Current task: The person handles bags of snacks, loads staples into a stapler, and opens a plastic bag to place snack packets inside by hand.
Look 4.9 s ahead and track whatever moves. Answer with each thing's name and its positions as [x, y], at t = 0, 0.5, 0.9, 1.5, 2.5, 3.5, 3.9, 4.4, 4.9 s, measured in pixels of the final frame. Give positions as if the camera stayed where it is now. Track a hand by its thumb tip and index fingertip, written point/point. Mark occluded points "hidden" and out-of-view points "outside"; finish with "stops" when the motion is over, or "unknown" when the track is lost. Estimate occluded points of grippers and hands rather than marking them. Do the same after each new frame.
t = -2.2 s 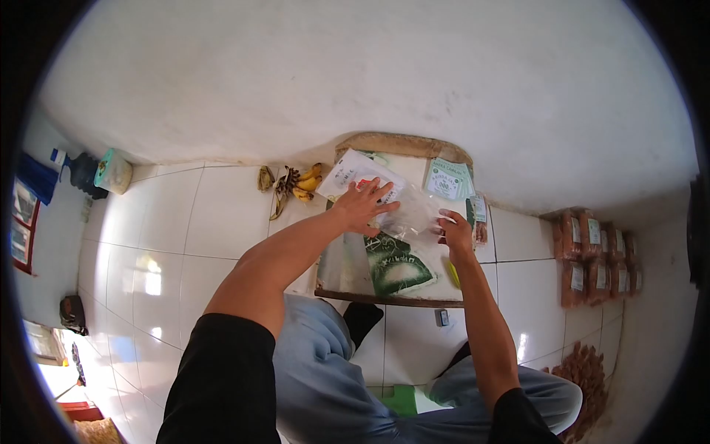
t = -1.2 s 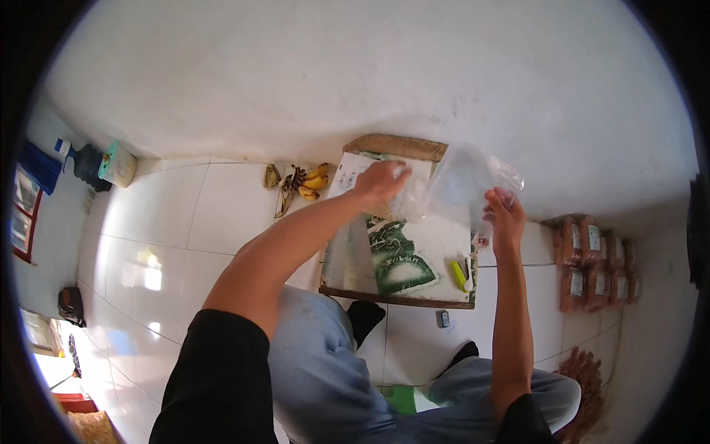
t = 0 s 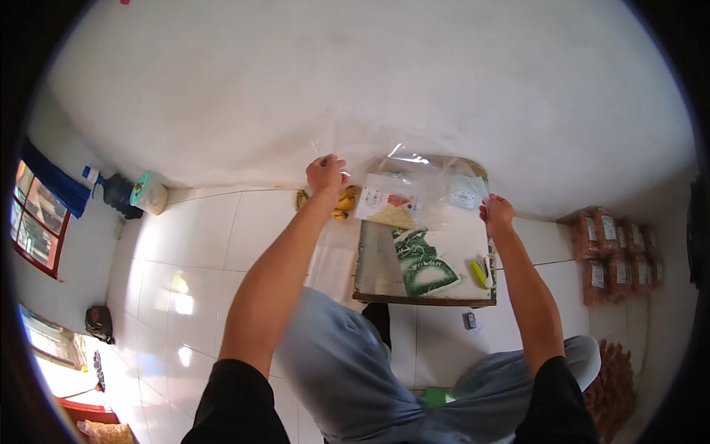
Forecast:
clear plastic bag: [408, 172] [531, 215] [592, 248] [613, 278] [618, 277] [563, 263] [580, 263] [580, 276] [575, 262]
left hand: [337, 154]/[340, 158] [356, 184]/[369, 183] [375, 178]/[393, 191] [415, 196]/[424, 206] [468, 210]/[450, 183] [570, 255]/[569, 262] [558, 251]/[541, 270] [530, 248]/[520, 249] [530, 197]/[516, 206]
right hand: [488, 195]/[486, 195] [599, 226]/[594, 218] [625, 258]/[622, 251] [635, 284]/[632, 279] [642, 284]/[634, 282] [610, 279]/[609, 277] [580, 286]/[610, 259] [628, 277]/[620, 277] [629, 273]/[616, 297]

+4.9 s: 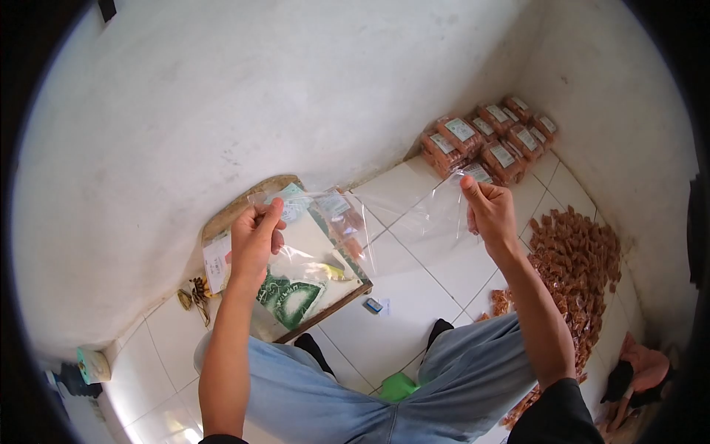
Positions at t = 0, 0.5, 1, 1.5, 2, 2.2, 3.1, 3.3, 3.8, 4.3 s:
clear plastic bag: [372, 222] [365, 213] [382, 232] [353, 231] [357, 234] [350, 230] [348, 304] [370, 287] [349, 286] [351, 281]
left hand: [278, 201]/[277, 216] [272, 196]/[264, 231] [392, 260]/[372, 230] [330, 227]/[325, 229] [355, 247]/[348, 240] [362, 258]/[349, 242] [291, 267]/[292, 273] [305, 270]/[320, 280] [301, 266]/[304, 264] [302, 261]/[305, 258]
right hand: [463, 177]/[468, 210] [454, 176]/[449, 191] [381, 229]/[401, 236] [389, 228]/[391, 219] [374, 258]/[356, 232] [364, 263]/[364, 205] [401, 358]/[385, 311] [409, 346]/[404, 293] [482, 280]/[479, 275] [500, 324]/[513, 315]

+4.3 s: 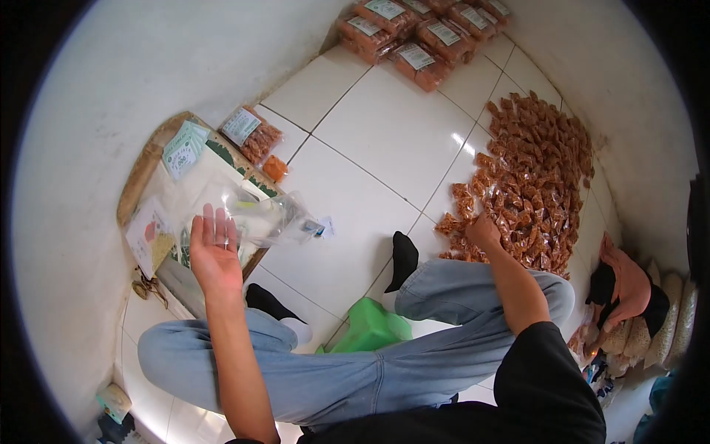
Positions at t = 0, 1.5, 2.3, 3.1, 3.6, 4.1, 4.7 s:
clear plastic bag: [264, 220] [222, 236] hidden [211, 231] [222, 223] [227, 222] [219, 227]
handful of small brown snack packets: hidden [419, 213] [414, 203] [423, 207] [424, 203] [425, 198] [412, 206]
left hand: [195, 218]/[202, 210] [175, 243]/[182, 234] unknown
right hand: [469, 226]/[483, 215] [411, 220]/[438, 202] [411, 202]/[420, 186] [416, 213]/[428, 198] [474, 191]/[491, 191] [431, 187]/[448, 178] [415, 219]/[408, 195]

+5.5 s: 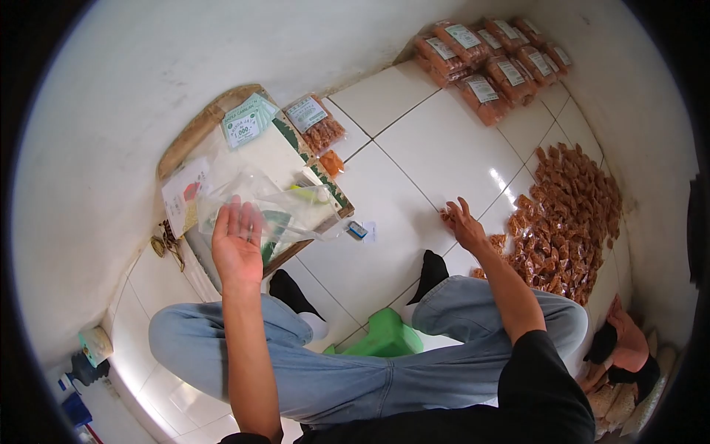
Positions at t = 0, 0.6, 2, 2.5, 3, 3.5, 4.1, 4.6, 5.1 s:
clear plastic bag: [264, 209] [264, 209] [255, 228] [255, 222] [251, 221] [232, 235] [244, 244] [233, 250] [231, 249]
handful of small brown snack packets: [449, 216] [444, 220] [434, 221] [438, 217] [432, 205] [359, 204] [321, 266] [300, 255] [278, 248]
left hand: [222, 208]/[229, 201] [223, 208]/[230, 203] [240, 230]/[242, 225] [252, 228]/[238, 230] [246, 222]/[227, 231] [269, 246]/[237, 255] [295, 264]/[281, 268] [275, 271]/[272, 266] [273, 277]/[269, 273]
right hand: [447, 223]/[449, 205] [441, 225]/[447, 206] [430, 232]/[437, 204] [433, 229]/[444, 201] [425, 218]/[433, 190] [372, 219]/[353, 177] [328, 281]/[311, 241] [300, 281]/[297, 244] [277, 264]/[275, 253]

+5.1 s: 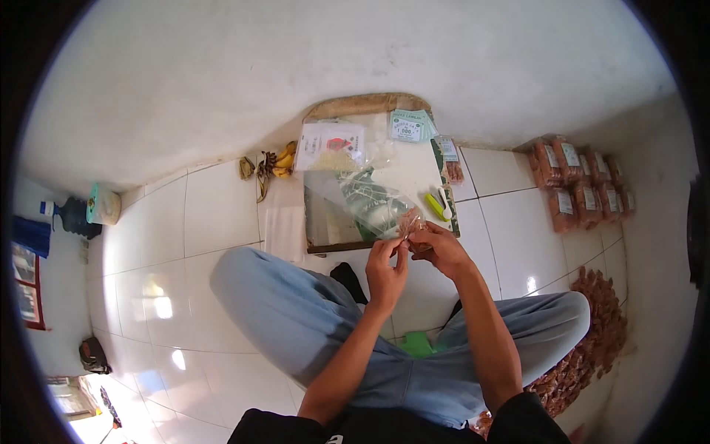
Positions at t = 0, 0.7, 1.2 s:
clear plastic bag: [379, 205] [401, 207] [397, 214]
handful of small brown snack packets: [414, 228] [430, 216] [415, 230]
left hand: [404, 245]/[401, 241] [427, 254]/[425, 251] [430, 264]/[419, 251]
right hand: [415, 237]/[409, 230] [441, 223]/[432, 215] [416, 242]/[425, 215]

